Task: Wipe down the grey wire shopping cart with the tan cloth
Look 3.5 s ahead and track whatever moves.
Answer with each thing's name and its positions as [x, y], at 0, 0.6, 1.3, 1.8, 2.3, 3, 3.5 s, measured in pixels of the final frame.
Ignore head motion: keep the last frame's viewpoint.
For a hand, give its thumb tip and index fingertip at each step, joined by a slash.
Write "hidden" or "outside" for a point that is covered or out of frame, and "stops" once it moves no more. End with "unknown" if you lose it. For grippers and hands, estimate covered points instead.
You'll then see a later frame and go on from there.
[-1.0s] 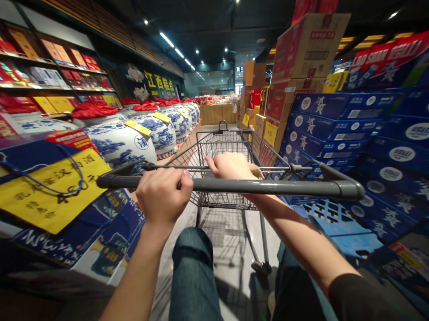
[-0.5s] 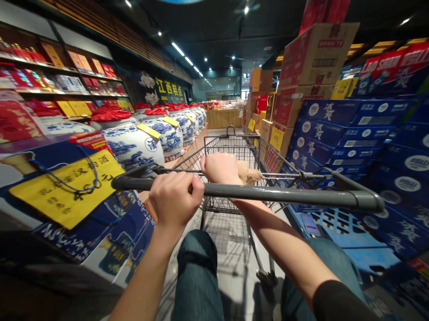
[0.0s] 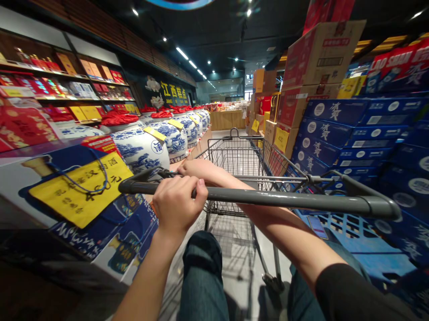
tan cloth: hidden hidden [201, 173] [228, 176] [215, 176] [205, 186] [230, 189]
left hand: [198, 182]/[198, 192] [169, 164]/[177, 153] [196, 180]/[191, 182] [226, 181]/[230, 184] [207, 181]/[212, 184] [200, 177]/[197, 182] [200, 176]/[196, 181]
right hand: [178, 173]/[184, 179] [172, 175]/[165, 170] [207, 165]/[207, 163] [229, 165]/[237, 176] [221, 167]/[228, 173] [204, 180]/[208, 176] [244, 182]/[250, 184]

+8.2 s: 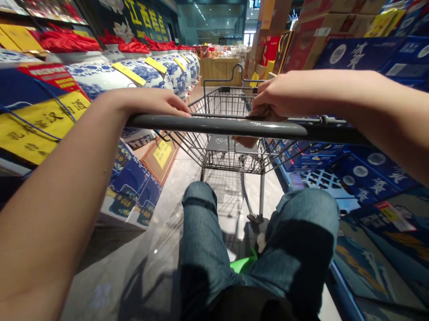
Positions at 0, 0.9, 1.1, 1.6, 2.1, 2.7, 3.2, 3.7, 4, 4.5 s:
grey wire shopping cart: [235, 139] [238, 114] [239, 115] [235, 115] [230, 115] [236, 127] [235, 136] [232, 143] [229, 143] [232, 138]
tan cloth: hidden hidden [259, 106] [253, 103] [236, 99] [209, 118] [185, 120] [182, 85] [178, 101] [173, 106]
left hand: [184, 117]/[186, 119] [207, 94]/[207, 95] [203, 95]/[206, 97] [192, 97]/[188, 100] unknown

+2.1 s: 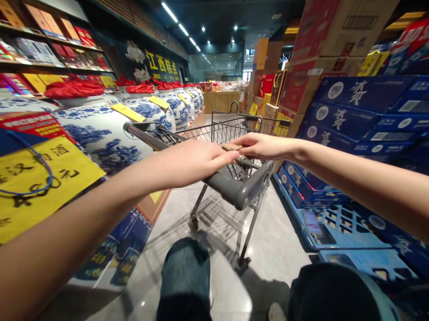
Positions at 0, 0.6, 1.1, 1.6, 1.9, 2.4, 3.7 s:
grey wire shopping cart: [225, 165] [233, 175] [234, 183] [229, 193] [226, 194] [229, 187] [226, 188]
tan cloth: [231, 147] [197, 173] [168, 177] [170, 133] [165, 149] [161, 153] [161, 162]
right hand: [232, 157]/[224, 161] [207, 189]/[209, 191] [170, 191]/[175, 191] [173, 137]/[172, 138] [172, 166]/[162, 164] [173, 171]/[147, 169] [174, 172]/[146, 169]

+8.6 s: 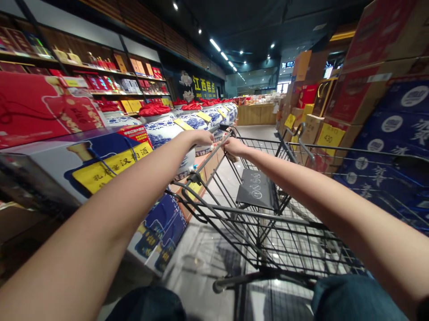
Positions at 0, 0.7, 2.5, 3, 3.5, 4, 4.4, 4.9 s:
tan cloth: [229, 150] [224, 155] [200, 166] [212, 161] [216, 167] [226, 159] [221, 168] [237, 201]
right hand: [220, 147]/[217, 148] [228, 159]/[219, 161] [209, 184]/[189, 178] [222, 183]/[202, 182] [226, 184]/[214, 185] [228, 179]/[218, 178] [228, 187]/[224, 190] [238, 216]/[237, 216]

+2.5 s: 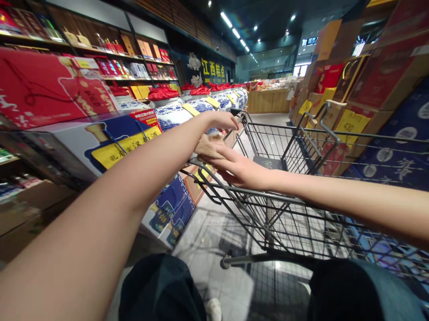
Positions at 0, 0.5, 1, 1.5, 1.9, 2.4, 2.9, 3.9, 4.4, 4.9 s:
tan cloth: [209, 147] [221, 143] [225, 150] [235, 142] [230, 151] [243, 186] [243, 181] [232, 169] [236, 175] [235, 182]
right hand: [217, 166]/[197, 158] [230, 166]/[210, 164] [234, 167]/[222, 168] [235, 163]/[225, 161] [235, 170]/[231, 173] [243, 200]/[243, 200] [240, 198]/[245, 199] [231, 183]/[229, 188] [235, 194]/[243, 196] [243, 199]/[248, 199]

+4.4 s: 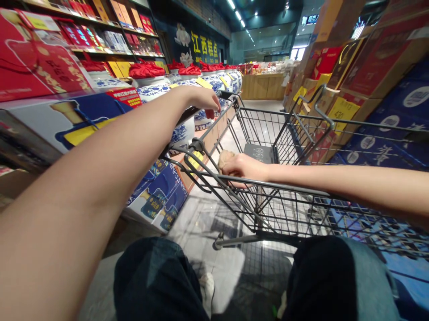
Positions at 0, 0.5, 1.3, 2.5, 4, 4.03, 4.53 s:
tan cloth: [226, 160] [226, 167] [225, 165] [228, 171] [244, 183] [247, 183] [240, 182]
left hand: [222, 114]/[220, 115] [221, 112]/[222, 115] [222, 109]/[222, 114] [222, 114]/[222, 117] [238, 119]/[244, 117] [239, 123]/[245, 121] [230, 123]/[236, 123]
right hand: [225, 179]/[233, 181] [233, 184]/[238, 184] [232, 185]/[238, 184] [232, 184]/[237, 185] [239, 196]/[242, 190] [242, 199]/[243, 192] [238, 193]/[238, 189]

